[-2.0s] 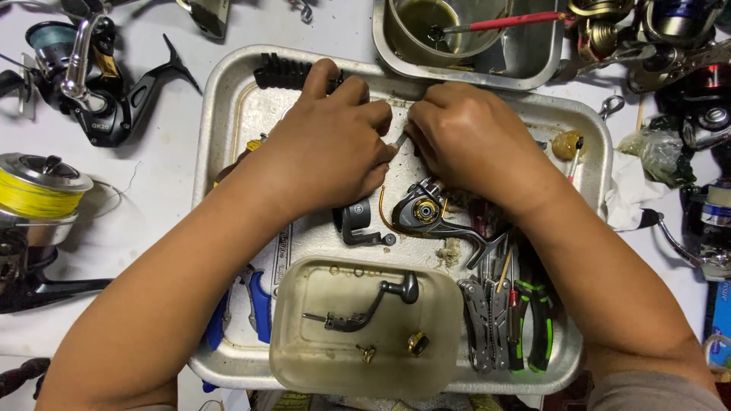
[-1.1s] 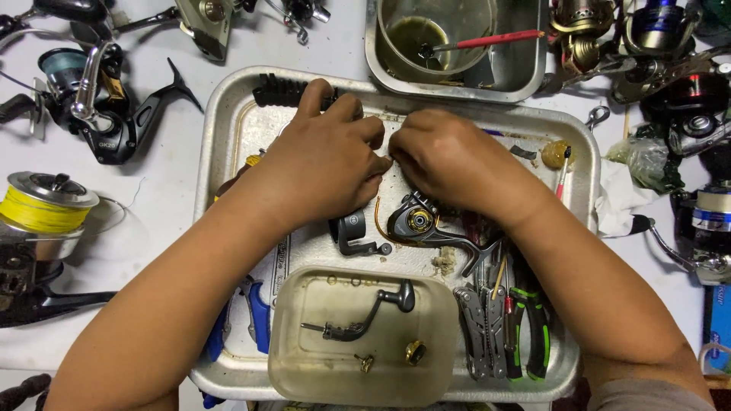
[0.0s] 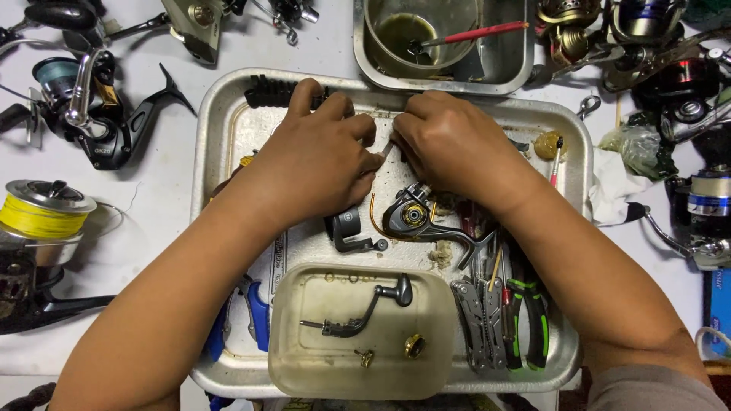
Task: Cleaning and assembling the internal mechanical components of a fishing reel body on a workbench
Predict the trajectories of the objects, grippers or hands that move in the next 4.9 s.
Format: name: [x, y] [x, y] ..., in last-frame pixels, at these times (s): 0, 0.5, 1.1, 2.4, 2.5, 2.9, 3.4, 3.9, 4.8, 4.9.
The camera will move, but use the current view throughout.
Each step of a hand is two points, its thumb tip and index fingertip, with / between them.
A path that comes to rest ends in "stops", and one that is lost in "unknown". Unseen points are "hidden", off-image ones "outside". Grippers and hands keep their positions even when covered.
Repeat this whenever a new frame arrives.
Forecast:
right hand: [412, 140]/[417, 143] [411, 145]/[414, 143] [404, 144]/[403, 144] [393, 145]/[409, 147] [394, 144]/[410, 149] [399, 141]/[401, 143] [397, 140]/[407, 147] [403, 138]/[415, 142] [424, 136]/[421, 138] [419, 142]/[417, 143]

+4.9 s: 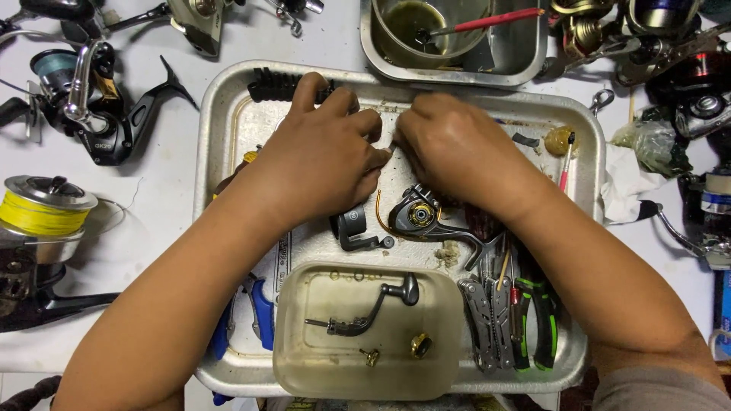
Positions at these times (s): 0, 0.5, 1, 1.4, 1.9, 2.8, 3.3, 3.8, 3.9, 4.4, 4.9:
tiny metal reel part: hidden hidden [405, 110] [402, 108] [403, 108] [396, 133] hidden hidden hidden hidden hidden
left hand: [379, 174]/[369, 169] [386, 158]/[375, 154] [405, 112]/[391, 107] [403, 116]/[392, 112] [400, 121]/[391, 115] [383, 162]/[365, 154] [383, 164]/[362, 158] stops
right hand: [426, 138]/[425, 139] [409, 113]/[410, 118] [411, 103]/[414, 120] [406, 113]/[410, 108] [409, 110]/[410, 106] [405, 133]/[401, 130] [399, 136]/[404, 140] [399, 131]/[409, 135] [399, 133]/[408, 140] [400, 136]/[410, 139] [401, 133]/[414, 137]

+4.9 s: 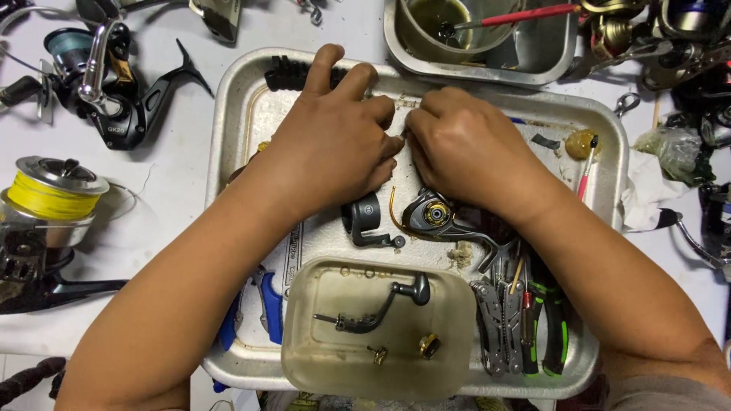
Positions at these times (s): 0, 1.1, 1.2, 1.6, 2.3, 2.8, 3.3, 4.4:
narrow dark sandpaper strip: hidden hidden [403, 135] [404, 134] [405, 132] [415, 143] [429, 159] [429, 159]
left hand: [394, 163]/[381, 153] [391, 163]/[377, 155] [391, 163]/[378, 155] [393, 164]/[382, 152] [395, 164]/[380, 153] [416, 129]/[402, 122] [438, 127]/[427, 99] [428, 124]/[429, 96]
right hand: [419, 130]/[432, 135] [425, 132]/[433, 136] [431, 130]/[435, 131] [425, 132]/[433, 133] [422, 123]/[433, 124] [450, 90]/[443, 93] [454, 95]/[445, 89] [445, 115]/[437, 114]

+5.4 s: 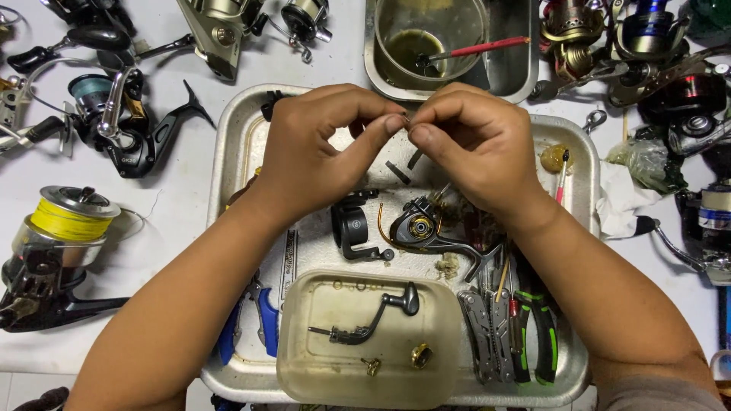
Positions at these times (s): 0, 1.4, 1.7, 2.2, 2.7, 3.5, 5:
narrow dark sandpaper strip: [397, 172] [397, 172] [402, 174] [400, 168] [396, 164] hidden [423, 142]
tiny metal reel part: [408, 120] [419, 132] hidden hidden hidden hidden [436, 129]
left hand: [403, 123]/[399, 122] [402, 163]/[385, 162] [373, 173]/[371, 180] [371, 176]/[368, 180] [361, 158]/[358, 166] [376, 112]/[365, 136] [400, 136]/[386, 148]
right hand: [413, 127]/[413, 124] [424, 135]/[423, 127] [426, 152]/[425, 145] [423, 154]/[423, 148] [420, 158]/[415, 150] [422, 131]/[419, 129] [445, 128]/[448, 127]

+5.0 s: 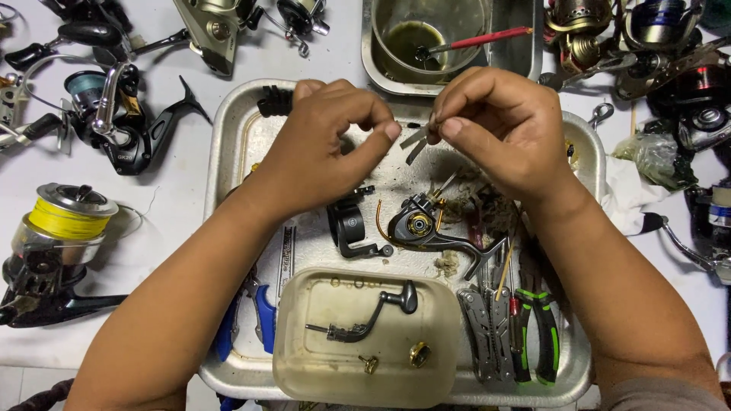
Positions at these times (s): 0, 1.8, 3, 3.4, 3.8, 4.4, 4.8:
narrow dark sandpaper strip: [415, 137] [394, 178] [396, 175] [395, 173] [393, 172] [389, 171] hidden
left hand: [395, 131]/[381, 143] [382, 157]/[362, 159] [394, 184]/[380, 180] [403, 190]/[388, 170] [395, 203]/[372, 187] [392, 198]/[374, 185] [389, 198]/[371, 187]
right hand: [441, 122]/[444, 121] [667, 103]/[655, 111] [569, 108]/[566, 105] [467, 134]/[465, 127] [404, 163]/[402, 159] stops

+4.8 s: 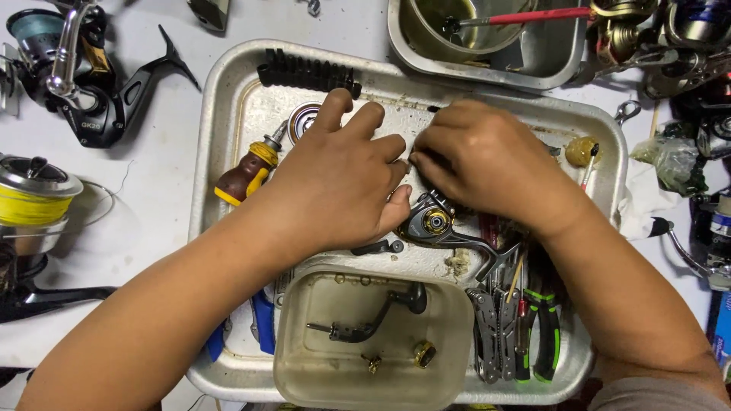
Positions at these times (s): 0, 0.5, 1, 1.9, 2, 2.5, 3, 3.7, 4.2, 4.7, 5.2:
right hand: [419, 151]/[424, 147] [415, 148]/[419, 146] [418, 145]/[421, 143] [421, 149]/[421, 146] [424, 143]/[423, 140] [422, 142]/[419, 137] [420, 150]/[417, 145] [419, 143]/[417, 139] [420, 143]/[423, 138] [422, 133]/[430, 132] [417, 141]/[421, 134]

